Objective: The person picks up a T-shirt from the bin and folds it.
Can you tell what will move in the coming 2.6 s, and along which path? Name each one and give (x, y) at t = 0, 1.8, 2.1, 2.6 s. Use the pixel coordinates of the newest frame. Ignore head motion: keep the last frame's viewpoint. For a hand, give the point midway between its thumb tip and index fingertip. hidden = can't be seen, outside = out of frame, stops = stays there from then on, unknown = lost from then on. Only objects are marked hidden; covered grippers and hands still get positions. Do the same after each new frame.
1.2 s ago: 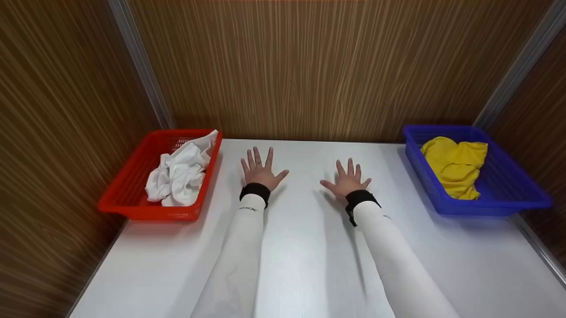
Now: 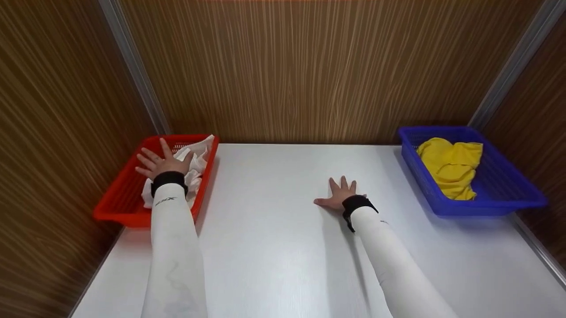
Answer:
white T-shirt: (192, 170) (184, 165) (178, 164) (201, 127)
left hand: (183, 146) (175, 164) (173, 153) (198, 123)

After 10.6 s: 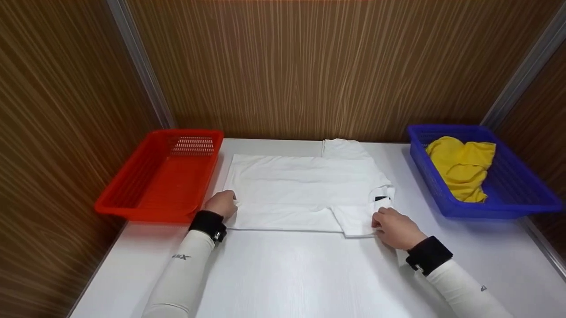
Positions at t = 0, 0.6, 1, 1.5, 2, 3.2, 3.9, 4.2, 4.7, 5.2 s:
left hand: (239, 203) (240, 207) (241, 207) (240, 207) (240, 207) (235, 188) (231, 189) (226, 191) (227, 198) (228, 201)
right hand: (381, 230) (385, 239) (387, 220) (357, 241) (367, 225) (400, 178) (373, 179) (375, 169) (403, 202) (405, 214)

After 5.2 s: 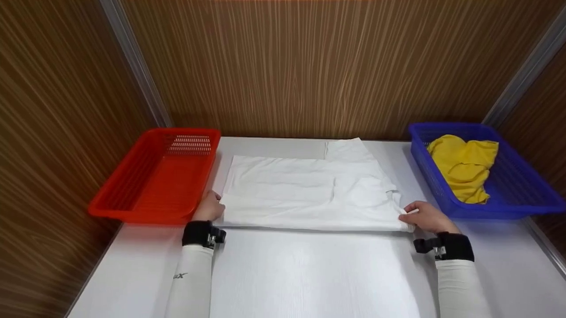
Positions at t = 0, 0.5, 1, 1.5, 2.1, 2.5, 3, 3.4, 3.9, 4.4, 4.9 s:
white T-shirt: (311, 193) (312, 195) (313, 198) (313, 198) (314, 214) (316, 214) (318, 213) (318, 213) (320, 207) (318, 220) (316, 220)
left hand: (225, 202) (226, 204) (236, 195) (245, 203) (245, 220) (247, 212) (239, 171) (242, 169) (238, 159) (237, 202) (238, 204)
right hand: (406, 215) (411, 218) (401, 201) (376, 210) (386, 217) (389, 203) (386, 172) (385, 174) (408, 170) unknown

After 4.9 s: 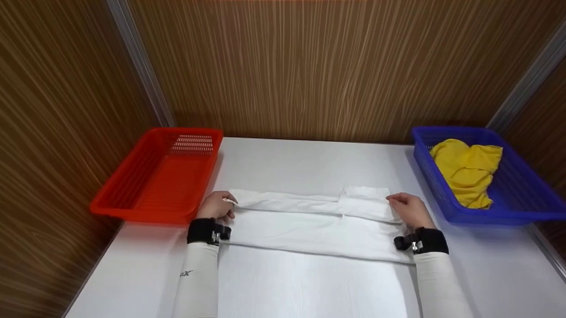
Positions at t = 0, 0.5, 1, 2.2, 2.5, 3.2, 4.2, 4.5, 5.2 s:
white T-shirt: (317, 223) (317, 223) (320, 219) (318, 225) (316, 222) (326, 203) stops
left hand: (240, 205) (240, 206) (242, 183) (251, 201) (249, 202) (272, 216) (327, 255) (329, 257) (325, 264)
right hand: (391, 196) (394, 190) (402, 180) (380, 211) (374, 215) unknown

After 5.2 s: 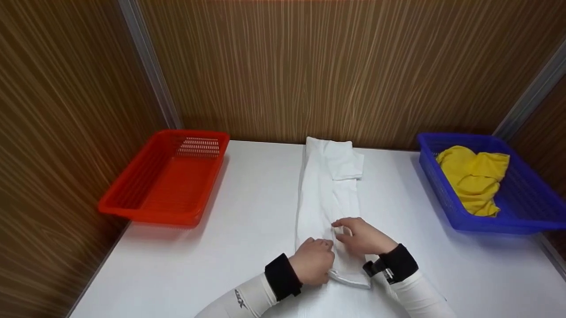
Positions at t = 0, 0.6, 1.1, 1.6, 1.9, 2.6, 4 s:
left hand: (329, 269) (331, 241) (322, 253) (330, 225) (321, 212) (315, 216) (308, 228)
right hand: (340, 228) (341, 243) (341, 255) (341, 255) (348, 206) (338, 197) (367, 249)

